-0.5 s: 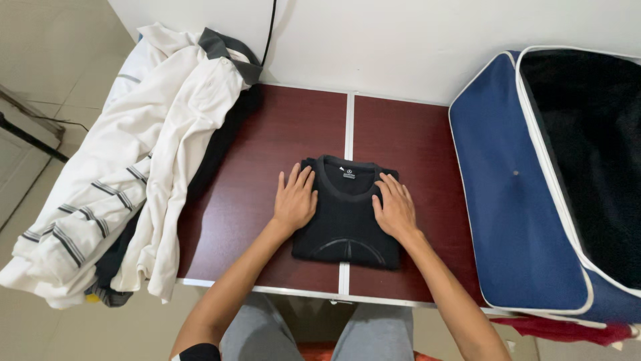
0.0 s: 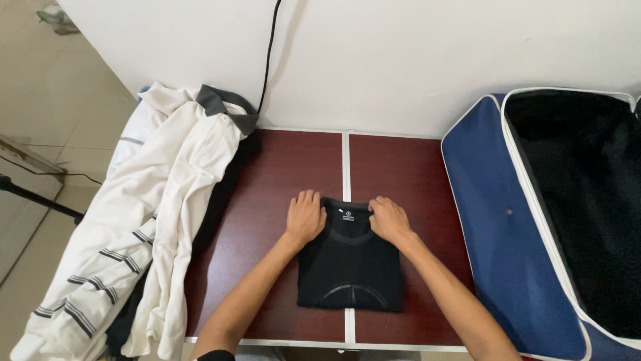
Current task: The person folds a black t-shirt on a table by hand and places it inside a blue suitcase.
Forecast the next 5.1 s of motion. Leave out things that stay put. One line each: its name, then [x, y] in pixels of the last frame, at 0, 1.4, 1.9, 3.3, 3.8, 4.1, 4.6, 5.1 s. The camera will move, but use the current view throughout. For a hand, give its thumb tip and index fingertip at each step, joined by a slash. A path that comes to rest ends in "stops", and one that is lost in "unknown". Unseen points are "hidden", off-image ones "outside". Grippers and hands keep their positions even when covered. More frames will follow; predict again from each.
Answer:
left hand: [324, 208]/[318, 195] [325, 240]/[313, 214] [328, 249]/[320, 224] [331, 270]/[312, 239] [330, 269]/[311, 238] [329, 270]/[313, 240] [327, 269]/[304, 243] [324, 276]/[302, 246]
right hand: [376, 215]/[373, 209] [360, 263]/[361, 247] [354, 267]/[358, 246] [342, 229]/[333, 218] [310, 228]/[304, 215] [339, 268]/[338, 241] [385, 281]/[397, 252] [389, 270]/[415, 249]

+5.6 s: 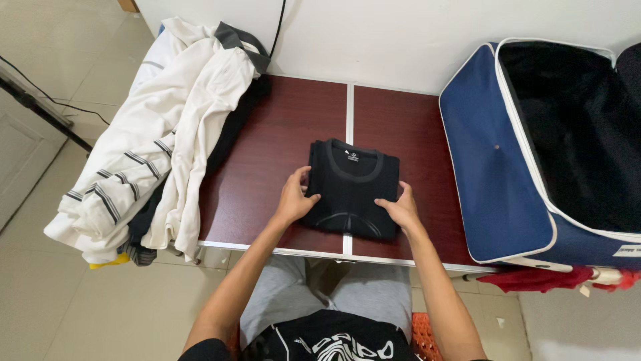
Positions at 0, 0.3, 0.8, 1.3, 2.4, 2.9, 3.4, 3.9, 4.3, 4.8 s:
folded black t-shirt: [352, 190] [351, 195] [354, 198] [376, 203] [454, 192] [494, 186] [529, 188] [566, 180] [589, 167] [580, 145]
left hand: [319, 197]/[309, 168] [317, 202]/[320, 172] [318, 208]/[324, 168] [334, 210]/[345, 167] [401, 194]/[429, 145] [440, 186]/[472, 134] [485, 177]/[513, 132] [529, 165]/[552, 118] [559, 151]/[578, 110] [543, 118]/[565, 103]
right hand: [377, 201]/[401, 181] [374, 206]/[390, 175] [383, 215]/[396, 180] [414, 231]/[425, 189] [507, 242]/[539, 190] [553, 238]/[588, 188] [604, 226]/[621, 187] outside outside outside/[639, 111]

